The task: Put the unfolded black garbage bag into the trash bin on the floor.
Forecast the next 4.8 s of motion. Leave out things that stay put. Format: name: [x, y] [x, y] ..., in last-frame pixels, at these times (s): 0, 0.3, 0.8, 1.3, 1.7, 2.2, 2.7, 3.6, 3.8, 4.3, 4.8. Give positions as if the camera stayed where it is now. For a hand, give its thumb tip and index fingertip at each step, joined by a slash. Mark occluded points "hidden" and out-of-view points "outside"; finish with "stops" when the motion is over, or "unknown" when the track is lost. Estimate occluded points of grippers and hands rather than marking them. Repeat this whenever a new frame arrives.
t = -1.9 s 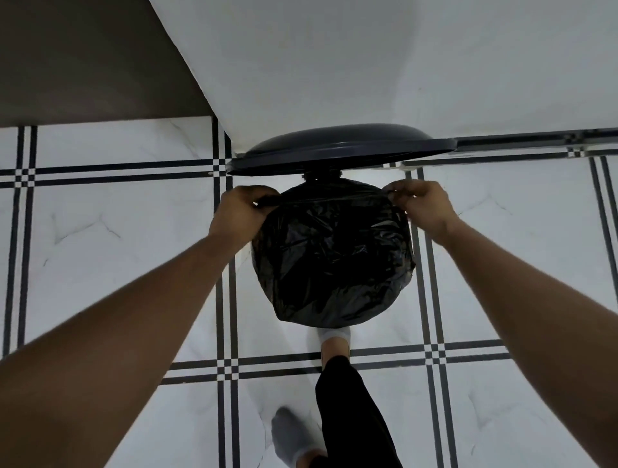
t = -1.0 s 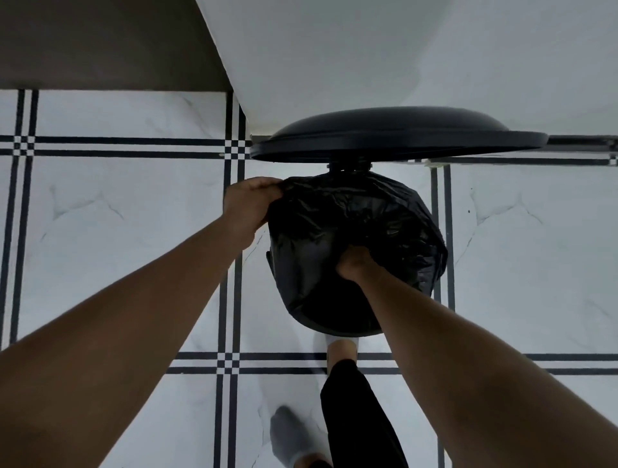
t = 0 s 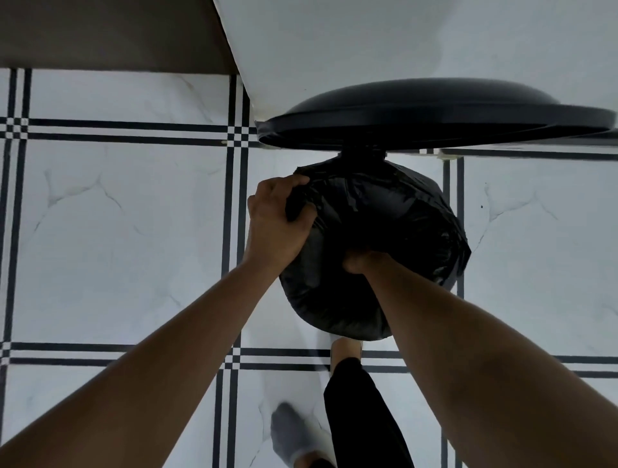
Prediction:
left hand: [308, 206]/[306, 179] [307, 207]/[305, 175] [310, 211]/[303, 176] [309, 214]/[304, 180] [319, 205]/[317, 170] [306, 179]/[308, 187] [275, 225]/[287, 212] [286, 305]/[277, 295] [288, 313]/[290, 302] [288, 298]/[295, 289] [297, 301]/[306, 299]
right hand: [343, 256]/[348, 248] [341, 261]/[346, 256] [342, 248]/[347, 248] [344, 251]/[347, 246] [404, 220]/[397, 185] [417, 173]/[406, 183] [438, 207]/[430, 191] [450, 287]/[434, 272] [439, 296]/[429, 279] [423, 305]/[424, 278] [439, 303]/[424, 284]

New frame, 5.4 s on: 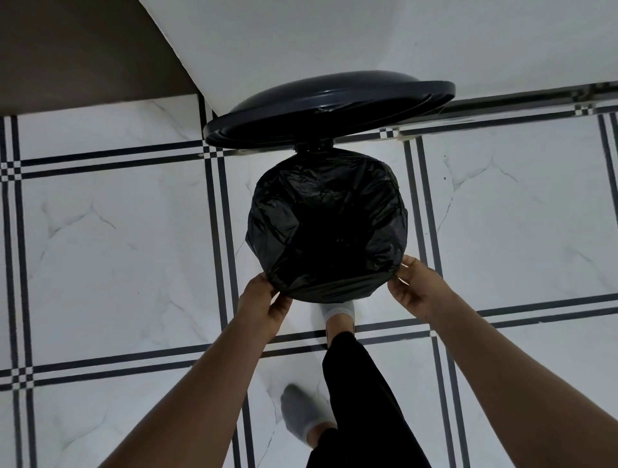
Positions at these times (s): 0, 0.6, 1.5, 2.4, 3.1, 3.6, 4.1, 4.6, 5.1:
left hand: [287, 277]/[287, 270] [265, 259]/[269, 254] [267, 200]/[263, 185] [273, 152]/[273, 178] [247, 180]/[252, 203] [243, 193]/[243, 200] [254, 208]/[252, 205] [259, 208]/[253, 199] [260, 211]/[253, 204]
right hand: [392, 272]/[390, 257] [394, 238]/[387, 236] [382, 191]/[375, 169] [357, 151]/[364, 158] [379, 152]/[380, 177] [325, 197]/[323, 195] [321, 243]/[326, 243] [328, 239]/[332, 237] [326, 242]/[329, 240]

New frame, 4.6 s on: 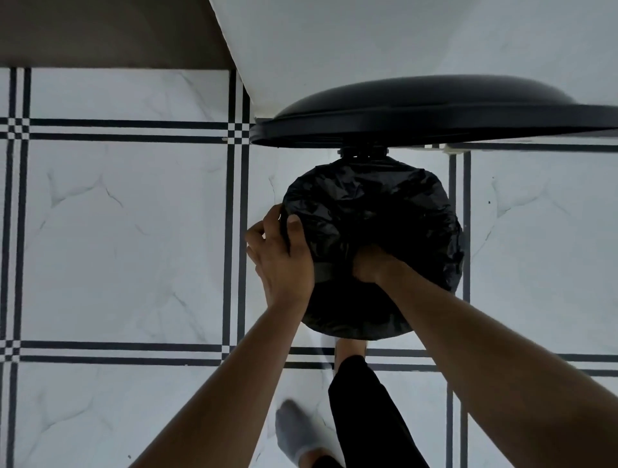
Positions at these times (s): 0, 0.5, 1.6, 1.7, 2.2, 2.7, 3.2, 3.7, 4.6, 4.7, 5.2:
left hand: [290, 219]/[283, 206] [290, 222]/[282, 211] [271, 262]/[277, 263] [270, 265]/[277, 264] [278, 272]/[291, 269] [276, 281]/[300, 281] [274, 279]/[301, 283] [289, 283]/[294, 277] [263, 255]/[264, 264] [281, 236]/[276, 234] [308, 176]/[308, 180]
right hand: [357, 257]/[360, 255] [355, 261]/[356, 257] [433, 266]/[444, 244] [442, 255]/[453, 235] [459, 269]/[455, 268] [465, 261]/[439, 267] [467, 272]/[435, 275] [457, 281]/[442, 279] [478, 267]/[462, 267] [475, 238]/[473, 227] [404, 169]/[400, 173]

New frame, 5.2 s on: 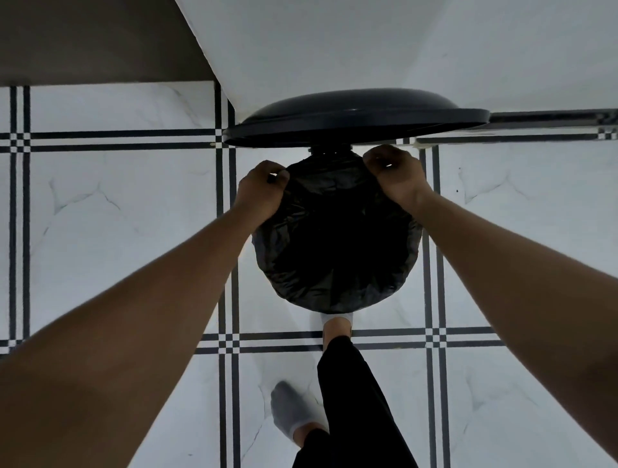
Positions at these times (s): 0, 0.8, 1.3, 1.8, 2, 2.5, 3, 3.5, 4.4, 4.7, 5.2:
left hand: [284, 172]/[285, 176] [281, 167]/[285, 188] [244, 174]/[251, 191] [264, 244]/[273, 244] [254, 246]/[271, 250] [250, 256]/[279, 258] [285, 278]/[292, 273] [283, 280]/[286, 277] [272, 265]/[278, 260] [266, 270]/[271, 255] [262, 254]/[261, 250]
right hand: [366, 162]/[363, 167] [361, 150]/[382, 169] [412, 156]/[405, 176] [429, 220]/[412, 226] [436, 223]/[410, 232] [428, 239]/[398, 249] [405, 271]/[395, 256] [405, 271]/[400, 255] [406, 251]/[395, 246] [415, 255]/[403, 242] [411, 243]/[410, 236]

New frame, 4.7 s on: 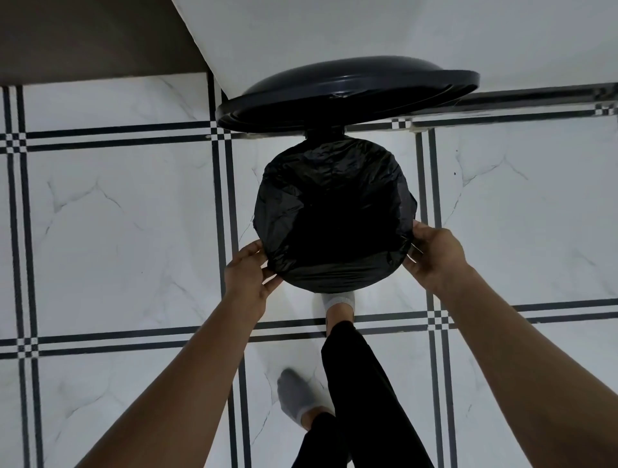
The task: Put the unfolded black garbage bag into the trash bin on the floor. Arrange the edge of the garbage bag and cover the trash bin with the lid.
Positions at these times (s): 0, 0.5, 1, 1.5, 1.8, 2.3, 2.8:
dark round trash bin lid: [348, 94] [348, 94] [348, 94] [348, 94] [348, 94] [348, 94] [353, 116]
left hand: [266, 256]/[271, 241] [261, 240]/[261, 237] [255, 239]/[263, 241] [255, 228]/[274, 234] [254, 227]/[276, 234] [233, 163]/[196, 146] [331, 140]/[323, 86]
right hand: [414, 235]/[401, 222] [409, 223]/[408, 216] [419, 211]/[405, 217] [416, 202]/[396, 223] [416, 206]/[389, 221] [495, 151]/[489, 142] [387, 131]/[382, 79]

